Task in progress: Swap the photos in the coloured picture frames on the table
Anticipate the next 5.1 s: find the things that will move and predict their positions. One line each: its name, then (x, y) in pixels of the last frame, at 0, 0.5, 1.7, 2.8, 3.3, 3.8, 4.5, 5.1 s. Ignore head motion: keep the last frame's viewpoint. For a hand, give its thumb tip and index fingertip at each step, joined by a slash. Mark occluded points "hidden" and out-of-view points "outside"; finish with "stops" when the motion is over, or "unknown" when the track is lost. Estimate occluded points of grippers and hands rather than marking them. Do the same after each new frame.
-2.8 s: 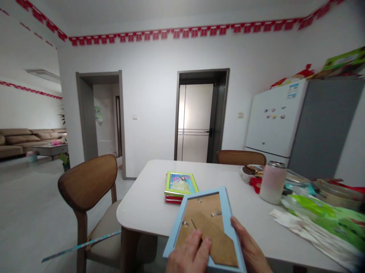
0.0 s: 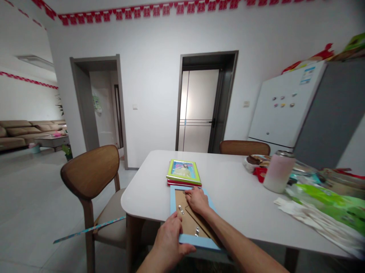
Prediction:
light blue picture frame: (192, 215) (194, 214) (198, 224) (204, 218) (201, 216) (205, 216) (209, 220) (204, 218)
brown backing board of blue frame: (192, 215) (194, 214) (191, 206) (150, 209) stops
pink portrait photo with cream back: hidden hidden hidden (202, 215) (202, 212) (185, 200) (177, 211) (178, 191)
left hand: (194, 254)/(186, 233) (193, 251)/(186, 232) (181, 211)/(176, 199) (164, 214)/(163, 201) (222, 240)/(209, 212) (176, 206)/(173, 191) (167, 230)/(165, 216) (173, 204)/(175, 198)
right hand: (187, 193)/(185, 194) (201, 232)/(195, 230) (197, 211)/(191, 199) (221, 210)/(219, 198) (221, 207)/(220, 194) (223, 207)/(221, 198) (224, 211)/(223, 207) (204, 209)/(199, 203)

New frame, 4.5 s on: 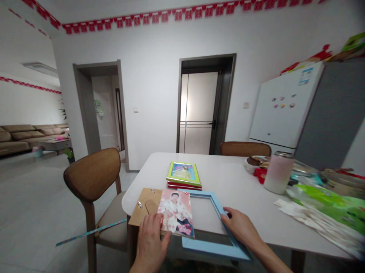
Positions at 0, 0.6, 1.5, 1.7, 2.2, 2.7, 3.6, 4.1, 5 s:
light blue picture frame: (209, 221) (202, 219) (204, 221) (204, 220) (204, 219) (204, 219) (202, 218) (202, 218) (204, 221)
brown backing board of blue frame: (148, 208) (148, 208) (148, 208) (148, 208) (151, 209) (159, 204) (202, 217) stops
pink portrait photo with cream back: (176, 212) (176, 192) (204, 215) (203, 217) (203, 217) (203, 217) hidden hidden hidden
left hand: (166, 231)/(165, 217) (172, 205)/(175, 199) (202, 258)/(197, 230) (204, 258)/(199, 234) (152, 235)/(152, 209) (153, 223)/(154, 206) (206, 256)/(199, 237) (206, 256)/(198, 233) (204, 257)/(198, 231)
right hand: (224, 213)/(222, 209) (202, 211)/(198, 205) (214, 205)/(209, 203) (212, 208)/(212, 209) (190, 213)/(187, 209) (171, 218)/(167, 204) (218, 219)/(213, 214) (215, 210)/(211, 213) (216, 211)/(210, 206)

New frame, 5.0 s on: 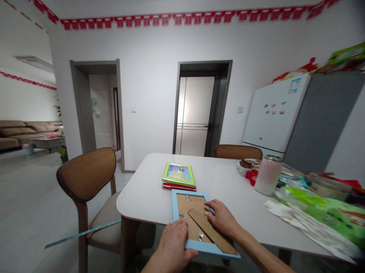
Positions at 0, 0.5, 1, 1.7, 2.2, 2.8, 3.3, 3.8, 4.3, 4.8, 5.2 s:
light blue picture frame: (197, 220) (194, 219) (192, 219) (195, 218) (191, 215) (195, 217) (220, 207) (240, 208) (233, 205) stops
brown backing board of blue frame: (197, 218) (193, 219) (192, 219) (194, 217) (190, 214) (195, 216) hidden hidden hidden hidden hidden
pink portrait photo with cream back: hidden hidden hidden hidden hidden hidden (223, 205) (239, 205) (233, 203) stops
lime green picture frame: (179, 174) (179, 174) (179, 174) (179, 174) (179, 174) (179, 174) (179, 174) (179, 174) (179, 174) (179, 181) (179, 195)
blue portrait photo with white back: (179, 174) (179, 174) (179, 174) (179, 174) (179, 174) (179, 174) (179, 174) (179, 174) (179, 174) (179, 180) (181, 194)
left hand: (196, 255)/(191, 230) (196, 256)/(190, 229) (196, 255)/(189, 231) (195, 256)/(190, 232) (192, 249)/(187, 231) (198, 258)/(198, 233) (217, 226)/(208, 210) (229, 226)/(218, 203) (192, 205)/(186, 194) (174, 191)/(175, 191) (180, 203)/(176, 194)
right hand: (209, 211)/(204, 207) (189, 196)/(188, 199) (187, 198)/(187, 200) (182, 216)/(179, 219) (201, 233)/(192, 236) (223, 227)/(215, 218) (225, 226)/(210, 219) (254, 209)/(248, 208) (214, 192)/(213, 187) (182, 197)/(180, 193) (190, 201)/(188, 186)

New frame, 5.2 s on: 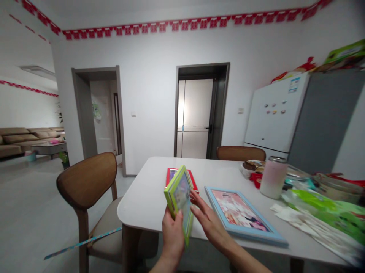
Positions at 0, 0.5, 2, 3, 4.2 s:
lime green picture frame: (181, 202) (193, 223) (189, 226) stops
brown backing board of green frame: hidden (194, 222) (188, 224) (186, 224) (189, 222)
left hand: (182, 210)/(178, 201) (196, 251)/(202, 230) (185, 263)/(183, 244) (185, 260)/(181, 247) (183, 261)/(182, 235)
right hand: (192, 208)/(190, 192) (210, 217)/(205, 207) (181, 220)/(178, 221) (182, 203)/(181, 203) (196, 229)/(189, 216)

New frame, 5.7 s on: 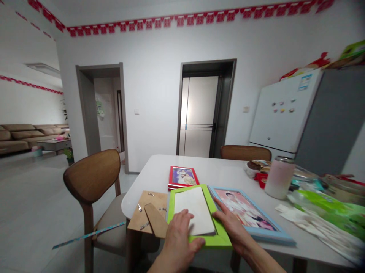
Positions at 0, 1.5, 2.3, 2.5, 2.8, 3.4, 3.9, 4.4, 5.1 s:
lime green picture frame: (196, 215) (197, 223) stops
brown backing board of green frame: (150, 212) (150, 212) (150, 212) (150, 212) (150, 212) (149, 211) (153, 207) (196, 220) (197, 219)
blue portrait photo with white back: (193, 212) (165, 215) (197, 215) (199, 217) (195, 216) (194, 220) (196, 220) hidden hidden
left hand: (198, 238)/(192, 215) (170, 241)/(173, 217) (179, 217)/(173, 202) (183, 234)/(179, 214) (185, 241)/(182, 219) (160, 245)/(162, 214) (146, 226)/(146, 207) (190, 243)/(188, 223) (194, 261)/(188, 236)
right hand: (214, 214)/(213, 199) (177, 212)/(174, 206) (206, 209)/(199, 198) unknown

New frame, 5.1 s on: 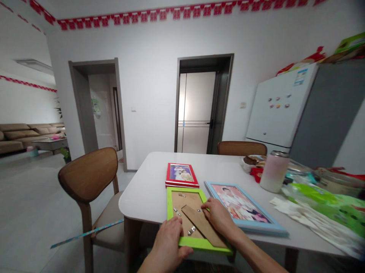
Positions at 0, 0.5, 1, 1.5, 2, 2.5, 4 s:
lime green picture frame: (193, 217) (194, 219) (191, 216) (191, 216) (189, 217) (189, 219) (189, 205)
brown backing board of green frame: (192, 215) (193, 217) (191, 216) (189, 216) (185, 215) (185, 216) (196, 202)
left hand: (191, 256)/(185, 232) (192, 253)/(186, 231) (191, 251)/(185, 229) (189, 251)/(184, 225) (188, 252)/(184, 228) (189, 258)/(183, 230) (199, 231)/(200, 214)
right hand: (205, 209)/(201, 211) (208, 212)/(204, 215) (196, 235)/(191, 238) (190, 224)/(183, 223) (180, 214)/(173, 215) (181, 193)/(182, 196) (209, 205)/(205, 203)

